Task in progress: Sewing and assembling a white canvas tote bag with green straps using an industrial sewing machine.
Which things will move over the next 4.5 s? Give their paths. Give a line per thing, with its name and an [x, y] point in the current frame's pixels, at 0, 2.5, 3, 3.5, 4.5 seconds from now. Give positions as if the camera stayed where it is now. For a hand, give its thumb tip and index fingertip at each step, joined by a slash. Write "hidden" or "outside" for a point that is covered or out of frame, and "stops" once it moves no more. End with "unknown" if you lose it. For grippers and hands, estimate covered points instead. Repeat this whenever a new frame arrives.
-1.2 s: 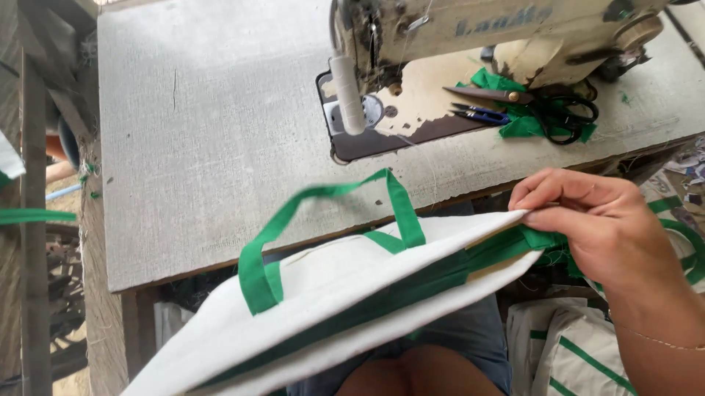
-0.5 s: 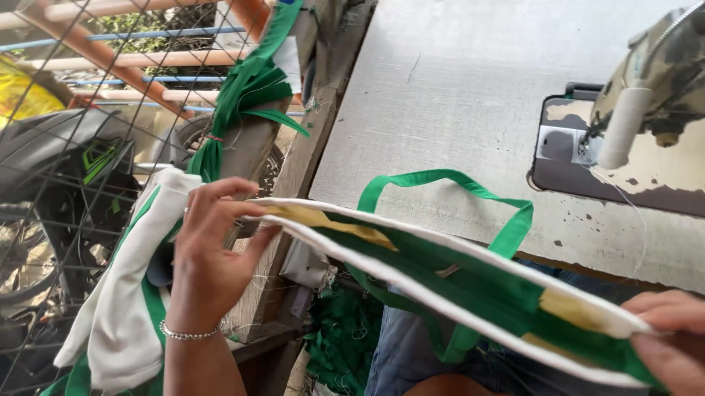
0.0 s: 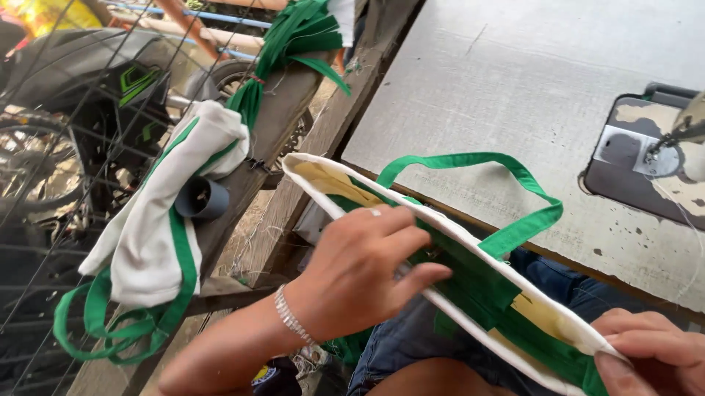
white canvas tote bag with green straps: [452, 270] [482, 265] [500, 259] [515, 254] [631, 159]
left hand: [448, 267]/[417, 253] [345, 176]/[343, 165] [243, 84]/[221, 105] [373, 185]/[382, 184] unknown

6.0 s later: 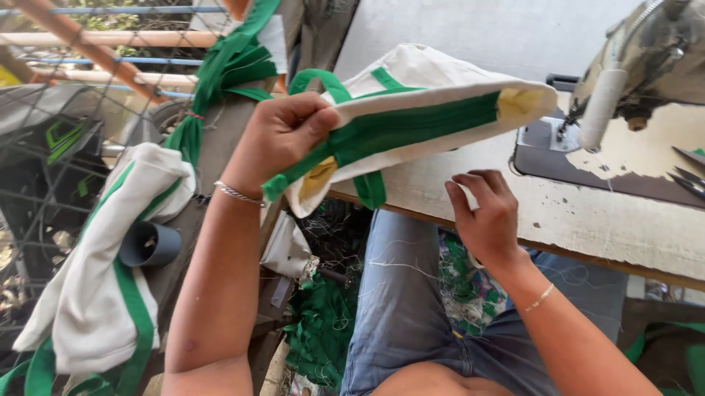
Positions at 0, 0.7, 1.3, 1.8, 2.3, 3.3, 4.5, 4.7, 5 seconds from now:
white canvas tote bag with green straps: [408, 119] [420, 126] [412, 155] [408, 130] [410, 144] [396, 131] [408, 194] [408, 195] [405, 191]
left hand: [336, 114]/[341, 128] [348, 122]/[342, 117] [381, 206]/[367, 160] [398, 182]/[382, 135] [386, 187]/[396, 139] [451, 208]/[451, 163] [426, 191]/[411, 149] [431, 191]/[417, 147] [431, 189]/[416, 145]
right hand: [449, 183]/[449, 179] [428, 178]/[419, 190] [440, 318]/[431, 310] unknown

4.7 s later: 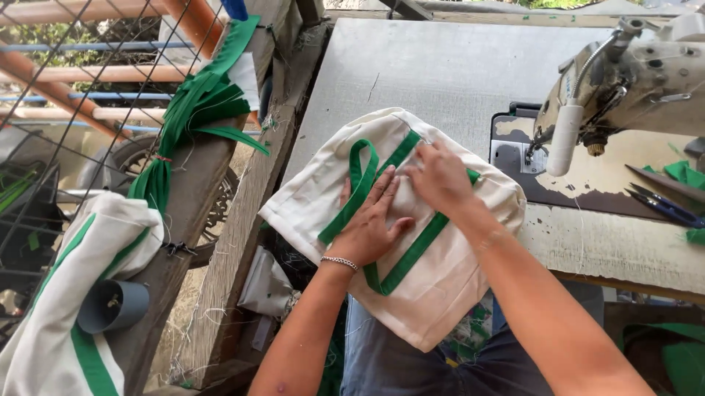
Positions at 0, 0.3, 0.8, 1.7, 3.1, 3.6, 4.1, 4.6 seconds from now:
white canvas tote bag with green straps: [394, 225] [390, 220] [400, 214] [402, 213] [420, 212] [413, 200] [407, 179] [416, 182]
left hand: [417, 221]/[399, 177] [416, 219]/[398, 175] [417, 216]/[402, 171] [339, 269]/[323, 234] [334, 34]/[326, 41] [404, 196]/[396, 166] [466, 124]/[468, 109] [438, 118]/[443, 112]
right hand: [410, 165]/[418, 153] [497, 196]/[489, 204] [505, 221]/[507, 218] [453, 301]/[450, 242] [506, 268]/[504, 262] [469, 251]/[492, 212] [407, 307]/[422, 272] [581, 242]/[568, 227]

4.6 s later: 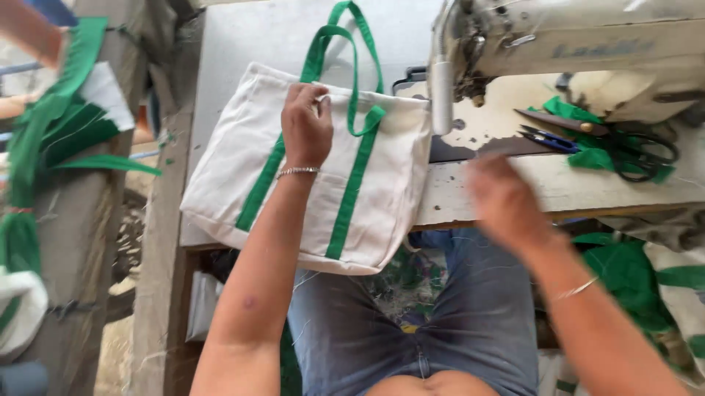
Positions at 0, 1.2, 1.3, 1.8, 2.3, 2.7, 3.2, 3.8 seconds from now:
blue-handled thread snips: [549, 140] [394, 203] [393, 204] [395, 200] [393, 198] [394, 201] [368, 222] [349, 206]
left hand: [327, 103]/[330, 96] [345, 224]/[342, 211] [344, 224]/[342, 213] [319, 212]/[324, 202] [332, 213]/[332, 216] [349, 224]/[346, 218] [336, 212]/[335, 219] [318, 235]/[317, 227]
right hand: [481, 192]/[468, 181] [394, 190]/[385, 201] [394, 190]/[385, 202] [397, 189]/[389, 201] [396, 187]/[390, 199] [397, 189]/[389, 201] [359, 227]/[357, 211] [347, 212]/[346, 193]

